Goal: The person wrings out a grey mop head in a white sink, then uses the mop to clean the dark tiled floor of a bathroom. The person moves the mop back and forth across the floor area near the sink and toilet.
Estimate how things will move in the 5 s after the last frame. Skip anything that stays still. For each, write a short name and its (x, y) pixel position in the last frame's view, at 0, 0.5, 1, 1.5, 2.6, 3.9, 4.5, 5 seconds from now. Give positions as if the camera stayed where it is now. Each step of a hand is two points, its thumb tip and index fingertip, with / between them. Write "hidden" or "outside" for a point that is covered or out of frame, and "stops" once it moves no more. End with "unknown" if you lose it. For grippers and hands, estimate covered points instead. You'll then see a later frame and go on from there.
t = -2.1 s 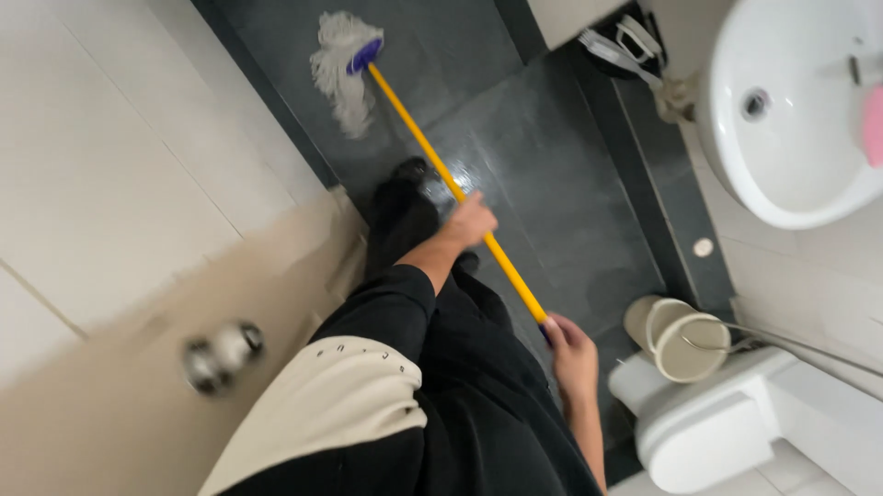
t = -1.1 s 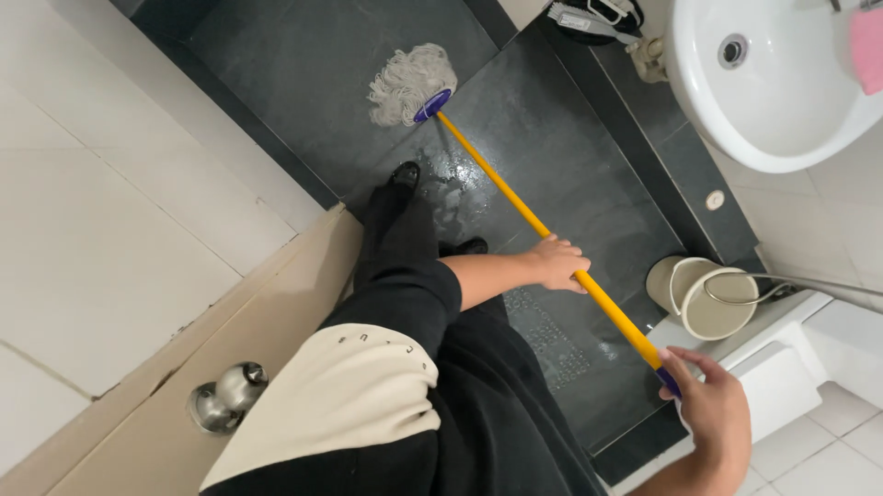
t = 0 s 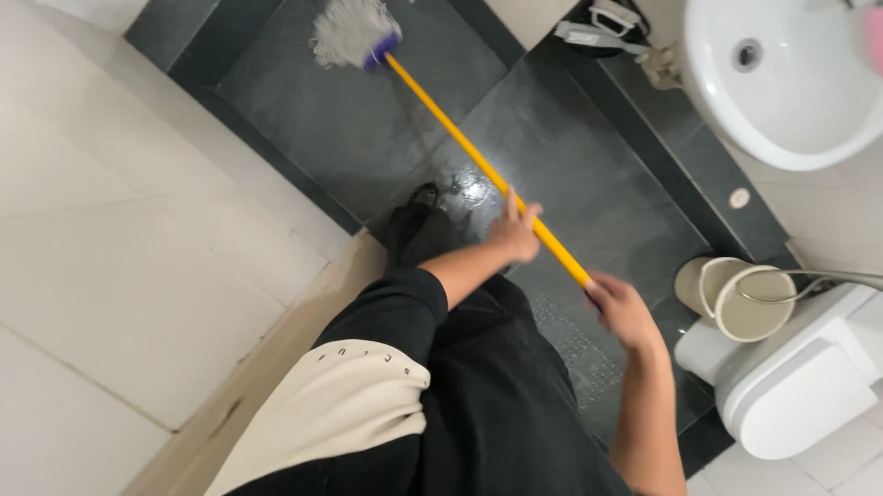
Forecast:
string mop with yellow handle: (466, 146) (527, 176) (427, 49) (528, 160) (393, 116) (467, 164) (443, 133) (583, 284)
left hand: (533, 235)/(537, 205) (593, 281)/(597, 269) (447, 143)/(466, 120) (574, 261)/(594, 236) (442, 178)/(441, 163) (518, 225)/(517, 220) (483, 197)/(486, 178) (602, 306)/(593, 294)
right hand: (586, 282)/(579, 277) (649, 335)/(649, 331) (485, 168)/(490, 172) (644, 317)/(637, 312) (489, 252)/(493, 222) (590, 288)/(600, 279) (550, 256)/(543, 251) (734, 438)/(716, 403)

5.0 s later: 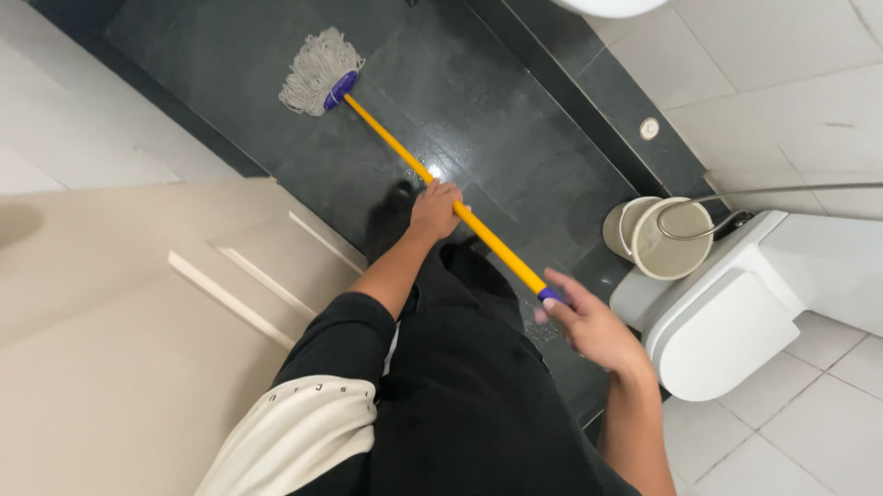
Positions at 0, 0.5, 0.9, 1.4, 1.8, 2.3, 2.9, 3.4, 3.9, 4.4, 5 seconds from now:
string mop with yellow handle: (414, 165) (418, 173) (501, 239) (561, 289) (506, 242) (587, 331) (525, 295) (504, 307) (571, 329) (572, 335) (567, 285)
left hand: (464, 210)/(458, 200) (479, 200)/(459, 201) (568, 263)/(546, 266) (607, 341)/(602, 329) (543, 290)/(544, 276) (628, 363)/(619, 345) (566, 336)/(568, 308) (539, 330)/(533, 300) (589, 347)/(590, 331) (522, 290)/(519, 291) (579, 286)/(586, 287)
right hand: (545, 301)/(538, 274) (571, 335)/(559, 322) (717, 449)/(700, 447) (716, 458)/(714, 439) (628, 383)/(623, 371) (743, 479)/(730, 457) (679, 407)/(679, 403) (645, 425)/(641, 400) (670, 439)/(679, 428) (676, 453)/(682, 457) (616, 360)/(626, 358)

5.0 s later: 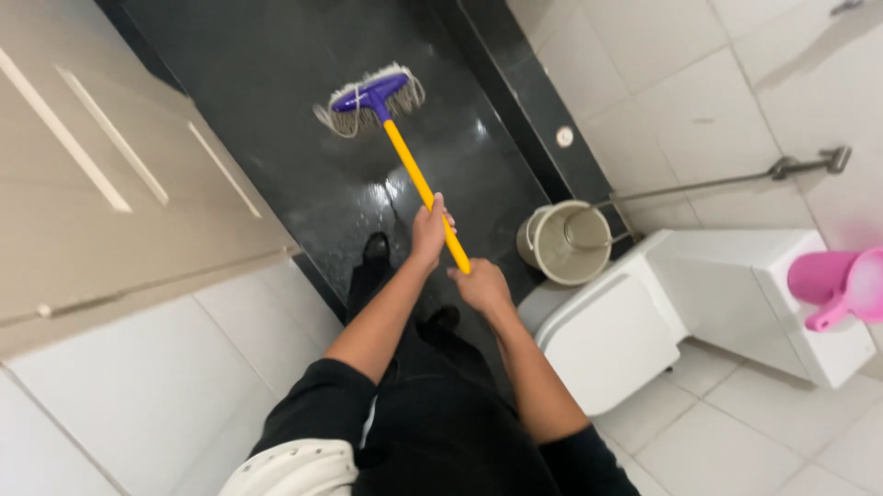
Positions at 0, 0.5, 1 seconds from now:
string mop with yellow handle: (421, 186) (454, 193) (503, 72)
left hand: (435, 191)/(446, 205) (329, 14)/(375, 16) outside
right hand: (456, 274)/(469, 280) (500, 343)/(510, 357) (500, 238)/(502, 252)

